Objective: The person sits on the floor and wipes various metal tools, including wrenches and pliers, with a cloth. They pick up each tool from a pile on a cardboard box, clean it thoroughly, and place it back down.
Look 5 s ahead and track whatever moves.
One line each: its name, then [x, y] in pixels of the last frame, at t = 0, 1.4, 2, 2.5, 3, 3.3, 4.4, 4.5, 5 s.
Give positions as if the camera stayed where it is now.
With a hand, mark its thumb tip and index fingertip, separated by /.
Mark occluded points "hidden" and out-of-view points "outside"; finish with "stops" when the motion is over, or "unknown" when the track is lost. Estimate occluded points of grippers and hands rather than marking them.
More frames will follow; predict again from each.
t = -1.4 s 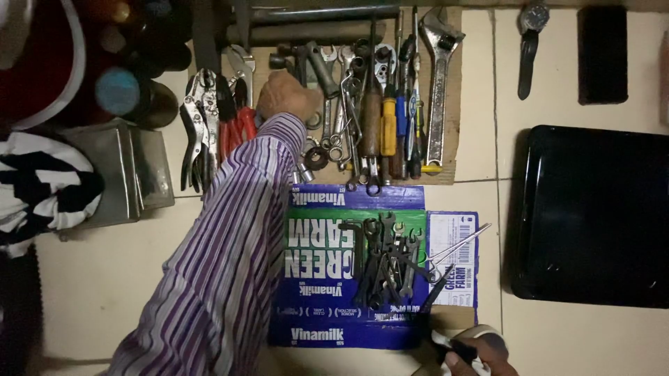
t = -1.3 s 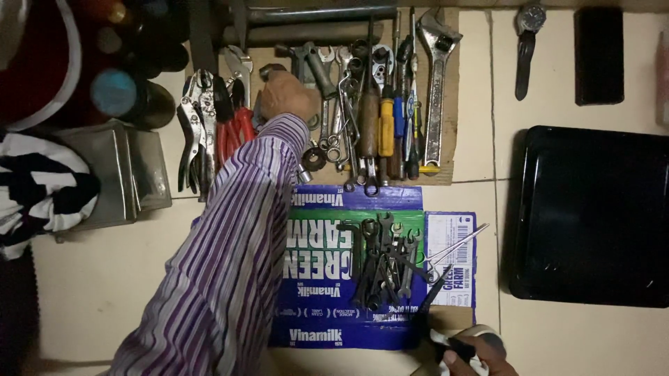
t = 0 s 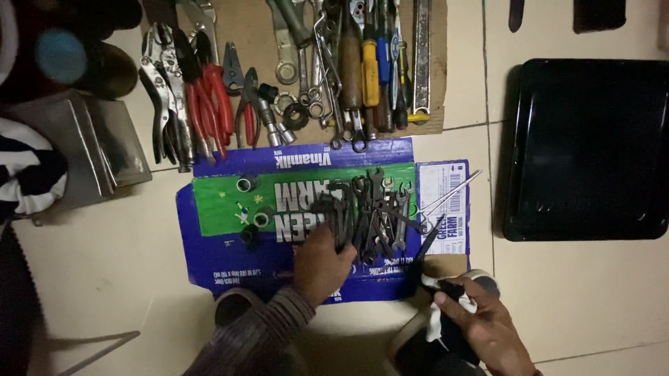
black and white striped cloth: [447, 308] [460, 302] stops
bunch of dark hex keys: [334, 217] [333, 235] stops
bunch of open-end and tube wrenches: [296, 44] [305, 23] [304, 25] [304, 25] [300, 22] [306, 24] stops
left hand: [351, 246]/[341, 240] [317, 60]/[283, 32] [307, 70]/[276, 31] [323, 69]/[276, 30] [319, 69]/[278, 30] [316, 69]/[283, 34] [318, 65]/[306, 56] [319, 68]/[297, 47] [330, 72]/[303, 47]
right hand: [437, 297]/[439, 283] [449, 302]/[454, 290] [449, 303]/[454, 289] [449, 304]/[451, 296] [445, 299]/[448, 290] [448, 303]/[450, 293] [449, 304]/[453, 290] [449, 301]/[451, 291] [449, 300]/[456, 287]

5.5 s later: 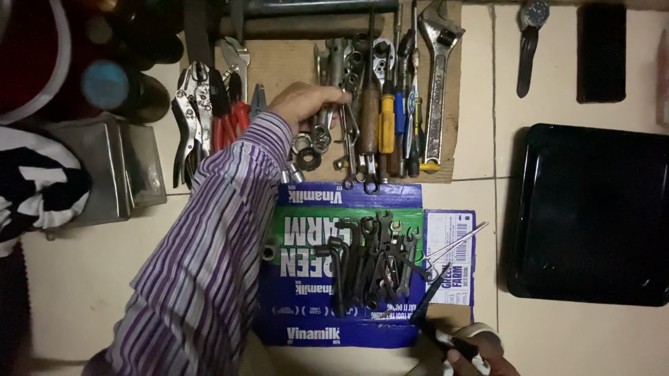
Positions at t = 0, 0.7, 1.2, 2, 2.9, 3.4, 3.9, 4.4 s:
black and white striped cloth: [460, 351] [459, 353] [457, 360] [451, 363] [451, 356] stops
bunch of open-end and tube wrenches: [327, 89] [325, 65] [341, 262] [380, 251] [367, 262] stops
handful of sockets and rings: [303, 160] [303, 160] [303, 160] [303, 160] [303, 160] [301, 169] [313, 274] [329, 285]
left hand: [350, 96]/[337, 106] [346, 59]/[339, 71] [365, 283]/[360, 279] [392, 282]/[380, 273] [302, 193]/[298, 123] [312, 182]/[309, 152] [323, 258]/[317, 258] [292, 171]/[278, 180]
right hand: [449, 350]/[452, 342] [454, 365]/[459, 341] [449, 353]/[452, 335] [443, 355]/[451, 343] [443, 371]/[448, 341] [442, 356]/[450, 340] stops

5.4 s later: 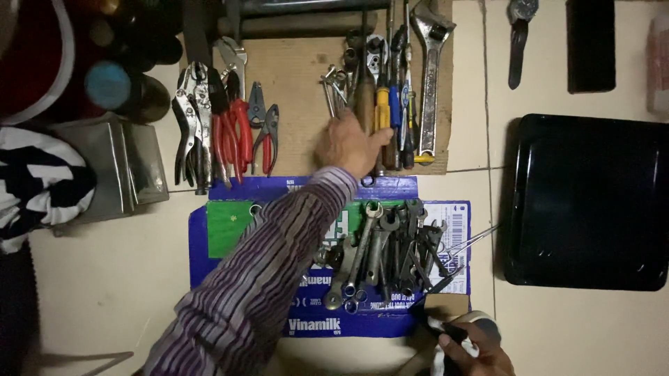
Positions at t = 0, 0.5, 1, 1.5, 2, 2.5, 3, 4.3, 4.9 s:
wooden-handled screwdriver: [365, 96] [371, 96] [371, 86] [400, 92] [436, 109] [454, 118] stops
yellow-handled screwdriver: [383, 111] [383, 111] [386, 100] [417, 108] [455, 138] [482, 112] stops
blue-handled screwdriver: [395, 102] [395, 102] [400, 96] [439, 106] [516, 102] stops
bunch of ring wrenches: [339, 96] [339, 96] [339, 96] [339, 96] [339, 96] [349, 109] [349, 109] [341, 159] [328, 254]
left hand: [391, 129]/[351, 117] [393, 136]/[364, 120] [408, 113]/[366, 102] [430, 123]/[403, 111] [451, 134]/[420, 120] [372, 147]/[325, 133] [369, 121]/[323, 114] [339, 172]/[337, 190] [343, 267]/[334, 283]
right hand: [449, 364]/[441, 335] [440, 339]/[452, 324] [445, 336]/[459, 323] [449, 338]/[460, 323] [448, 336]/[454, 326] [447, 341]/[455, 323] [449, 336]/[462, 319] [445, 335]/[450, 317] [446, 339]/[453, 322]

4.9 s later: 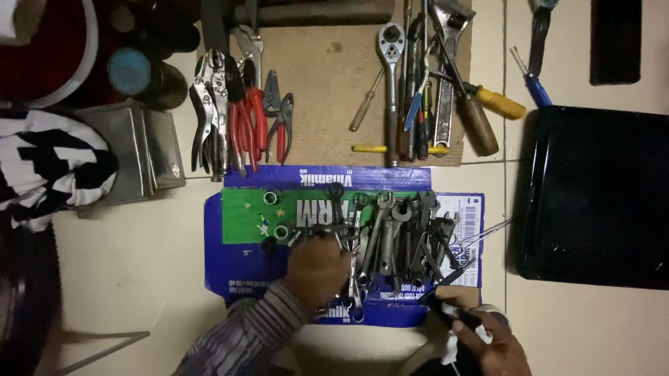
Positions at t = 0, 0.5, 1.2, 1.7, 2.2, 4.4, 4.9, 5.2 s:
small thin screwdriver: [365, 104] [370, 98] [356, 248] hidden hidden hidden hidden hidden
left hand: [354, 255]/[344, 271] [371, 121]/[354, 117] [361, 257]/[349, 277] [355, 155]/[344, 153] [351, 151]/[348, 154] [153, 70]/[153, 74] [109, 63]/[115, 58] [166, 112]/[166, 104]
right hand: [454, 329]/[462, 313] [457, 325]/[462, 312] [455, 324]/[465, 310] [457, 328]/[468, 314] [456, 349]/[451, 317] unknown

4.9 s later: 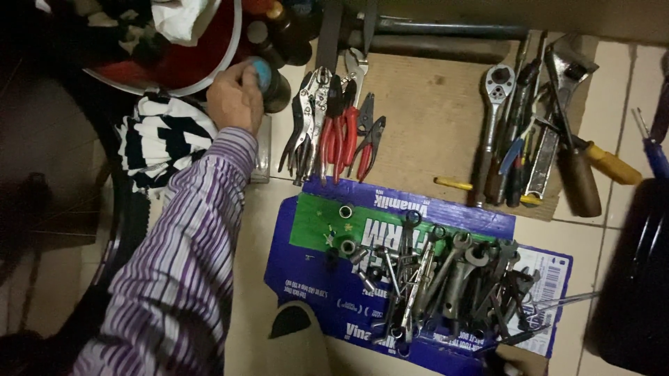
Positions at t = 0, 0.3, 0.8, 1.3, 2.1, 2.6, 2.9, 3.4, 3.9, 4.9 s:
black and white striped cloth: hidden hidden outside outside [434, 363] [447, 352] [473, 362] [475, 355] outside [413, 366]
left hand: [251, 68]/[253, 64] [292, 119]/[290, 111] [386, 256]/[385, 248] [414, 361]/[418, 352] [428, 361]/[434, 352] [416, 354]/[414, 335] [403, 338]/[408, 330] [368, 324]/[374, 290] [396, 325]/[391, 330] [404, 355]/[413, 314]

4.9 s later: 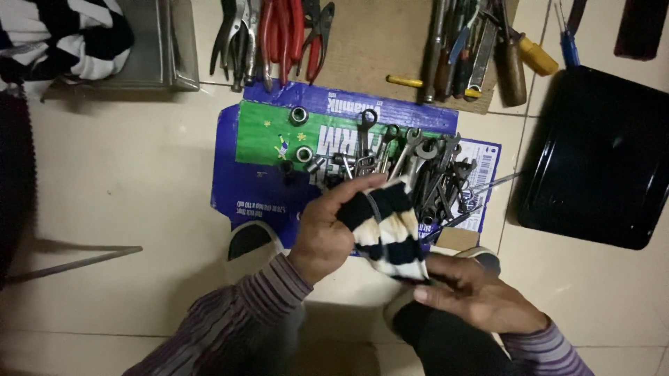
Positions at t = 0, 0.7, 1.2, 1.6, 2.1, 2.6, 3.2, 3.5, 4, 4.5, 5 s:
black and white striped cloth: [385, 230] [386, 236] [389, 245] [446, 241] [449, 265] [448, 263] [442, 262] [443, 269] [448, 269] [447, 266] [452, 246]
slim chrome ring wrench: hidden hidden hidden [349, 189] [351, 191] [346, 222] [346, 203] [329, 209] [337, 184] hidden hidden
long dark ring wrench: [363, 151] [363, 151] [363, 151] [363, 151] [363, 151] [363, 151] [363, 151] [363, 151] [366, 177] [369, 185] [387, 164]
left hand: [376, 221]/[382, 180] [345, 231]/[359, 210] [362, 222]/[373, 210] [361, 221]/[341, 203] [368, 195]/[347, 207] [341, 216]/[340, 232] [351, 214]/[338, 223] [336, 222]/[327, 224] [367, 206]/[366, 201] [370, 206]/[360, 199] [367, 198]/[368, 201]
right hand: [415, 294]/[392, 258] [428, 253]/[420, 238] [402, 282]/[391, 263] [475, 245]/[463, 221] [481, 243]/[462, 237] [482, 244]/[462, 237] [476, 241]/[451, 235] [475, 242]/[451, 238] [482, 244]/[451, 239] [483, 245]/[466, 234] [480, 246]/[468, 227]

